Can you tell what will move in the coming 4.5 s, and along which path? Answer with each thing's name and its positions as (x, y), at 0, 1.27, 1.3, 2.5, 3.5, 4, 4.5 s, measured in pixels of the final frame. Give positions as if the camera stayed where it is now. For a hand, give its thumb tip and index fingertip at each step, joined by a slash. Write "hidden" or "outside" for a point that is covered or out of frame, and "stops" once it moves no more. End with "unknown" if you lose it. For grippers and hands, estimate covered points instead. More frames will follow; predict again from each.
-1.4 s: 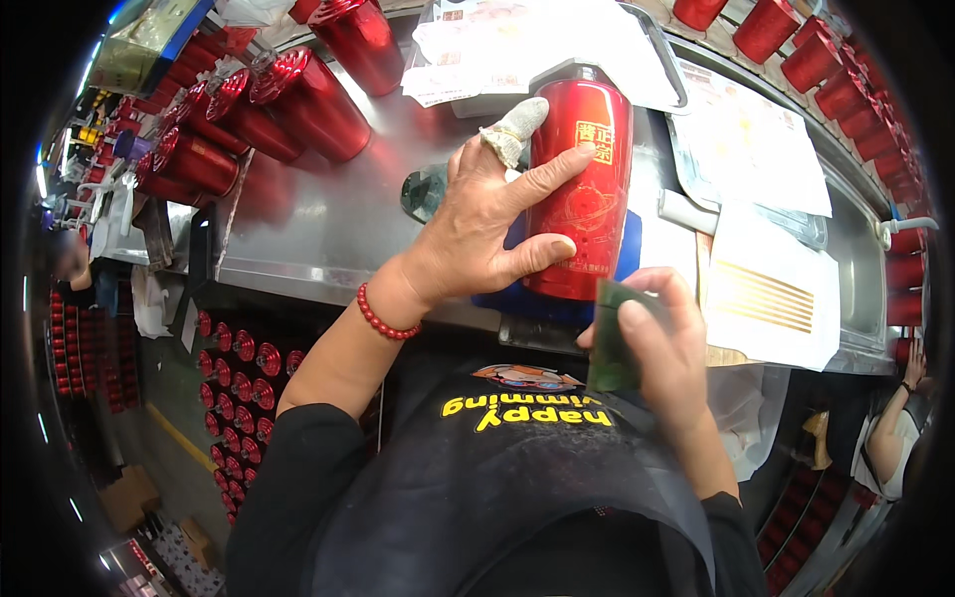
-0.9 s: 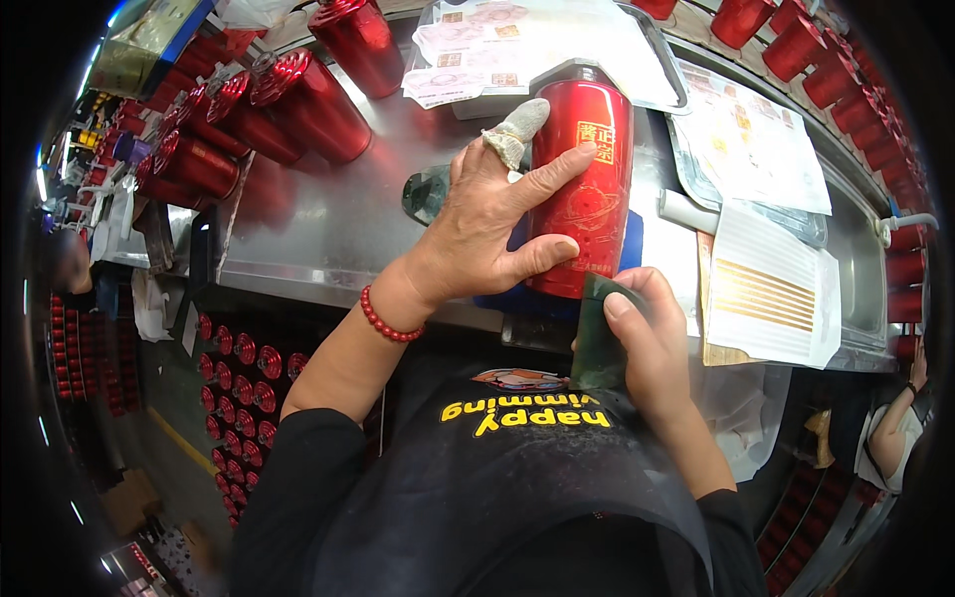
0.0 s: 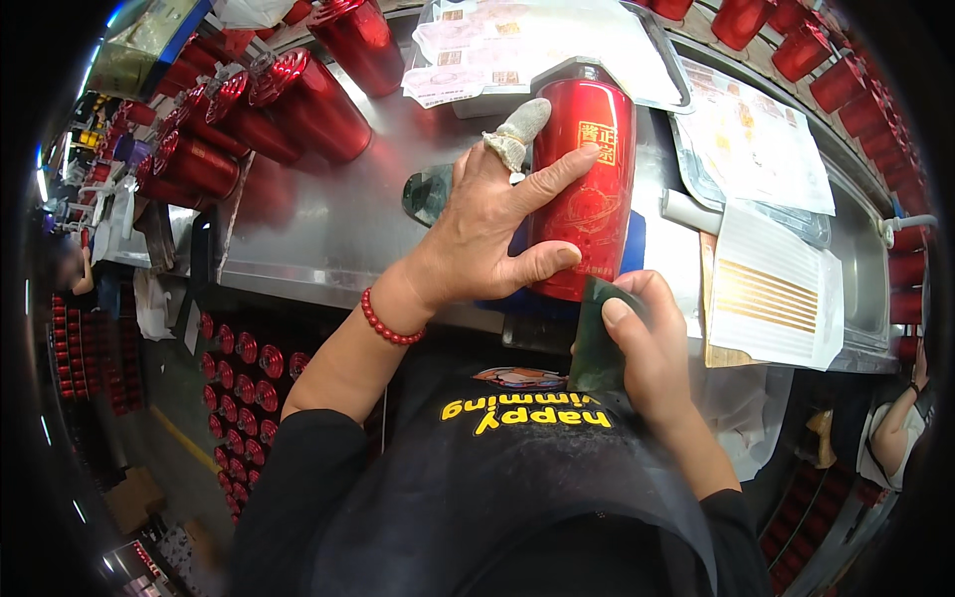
dark green squeegee: (601, 336) (630, 95) (622, 109) (631, 255) (616, 227) (617, 240) (584, 275)
left hand: (580, 267)/(592, 158) (581, 266)/(542, 125) (576, 262)/(537, 124) (594, 277)/(569, 154) (571, 304)/(511, 165) (562, 300)/(511, 174) (563, 300)/(523, 175)
right hand: (607, 306)/(609, 295) (613, 125)/(616, 102) (606, 129)/(608, 107) (636, 220)/(638, 224) (619, 246)/(630, 225) (625, 270)/(628, 246) (615, 267)/(611, 254)

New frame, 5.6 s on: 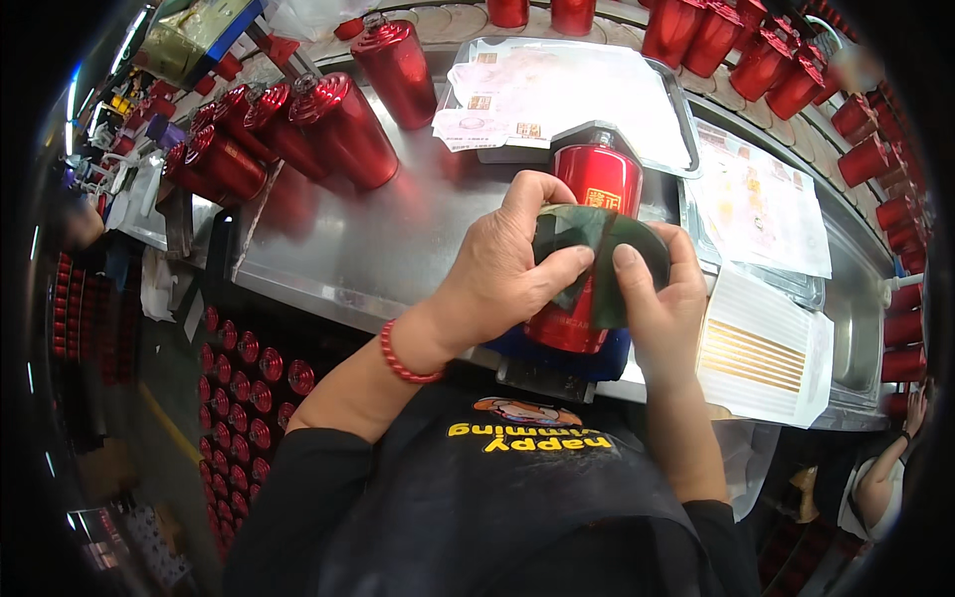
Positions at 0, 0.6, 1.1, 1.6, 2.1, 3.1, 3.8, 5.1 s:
dark green squeegee: (624, 269) (638, 306) (621, 244) (620, 299) hidden hidden hidden hidden
mottled green squeegee: (567, 246) (515, 260) (557, 220) (521, 272) (462, 244) hidden hidden (499, 418)
thin gold decal strip: hidden hidden hidden hidden hidden (735, 288) (757, 291) (557, 336)
left hand: (571, 247)/(557, 199) (540, 255)/(533, 217) (569, 213)/(562, 180) (540, 266)/(533, 228) (467, 233)/(468, 210) (546, 335)/(521, 235) (563, 338)/(537, 234) (527, 346)/(531, 339)
right hand: (627, 246)/(630, 234) (640, 289)/(648, 255) (623, 227)/(631, 198) (622, 274)/(632, 251) (723, 333)/(715, 301) (746, 284)/(751, 268) (762, 292)/(764, 293) (577, 362)/(574, 314)

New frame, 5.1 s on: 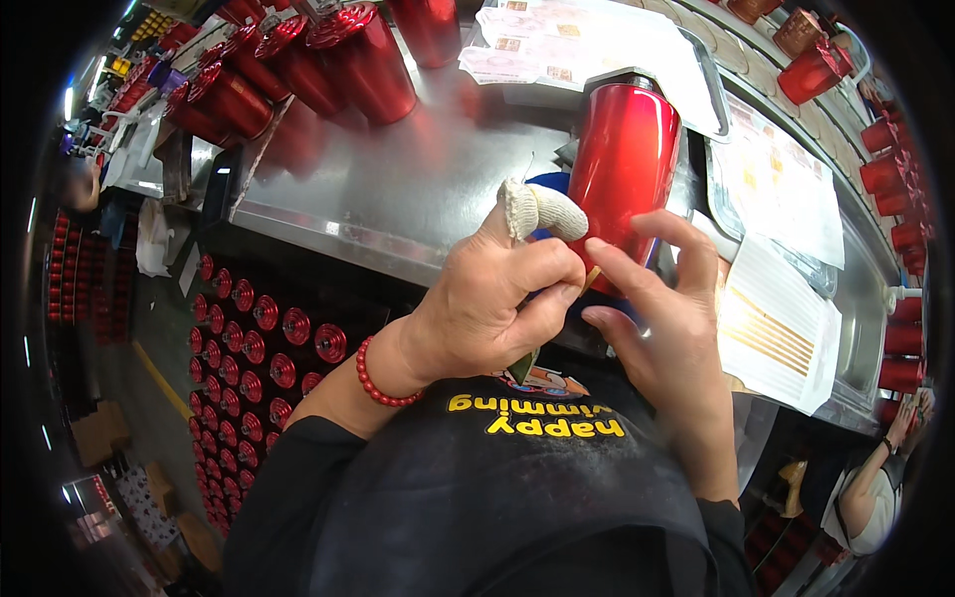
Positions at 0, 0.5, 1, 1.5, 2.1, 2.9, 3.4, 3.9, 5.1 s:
mottled green squeegee: (522, 364) hidden hidden hidden hidden (533, 346) (529, 337) hidden hidden
thin gold decal strip: (591, 278) (605, 278) (616, 301) (603, 280) (600, 283) stops
left hand: (558, 286)/(565, 278) (563, 282)/(570, 269) (557, 290)/(595, 281) (563, 272)/(581, 259) (580, 260)/(627, 274) (578, 279)/(567, 270) (577, 269)/(556, 240) (549, 301)/(579, 298) (549, 305)/(575, 303)
right hand: (607, 310)/(611, 255) (630, 307)/(653, 283) (613, 317)/(618, 302) (629, 298)/(640, 286) (643, 298)/(626, 280) (615, 303)/(629, 293) (625, 297)/(639, 297) stops

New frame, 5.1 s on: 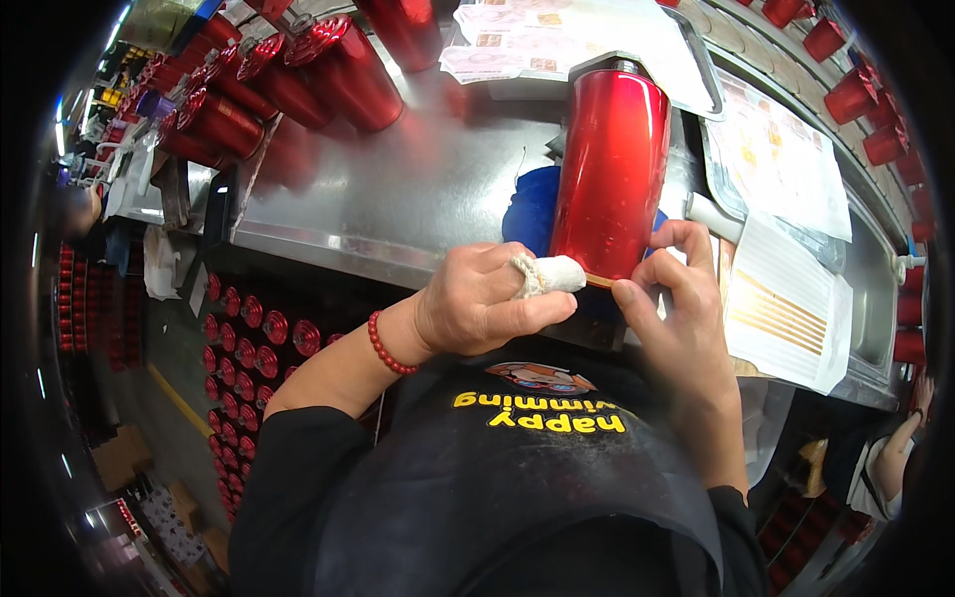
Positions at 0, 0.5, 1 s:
left hand: (548, 303)/(573, 299) (520, 225)/(520, 192) (576, 275)/(552, 187)

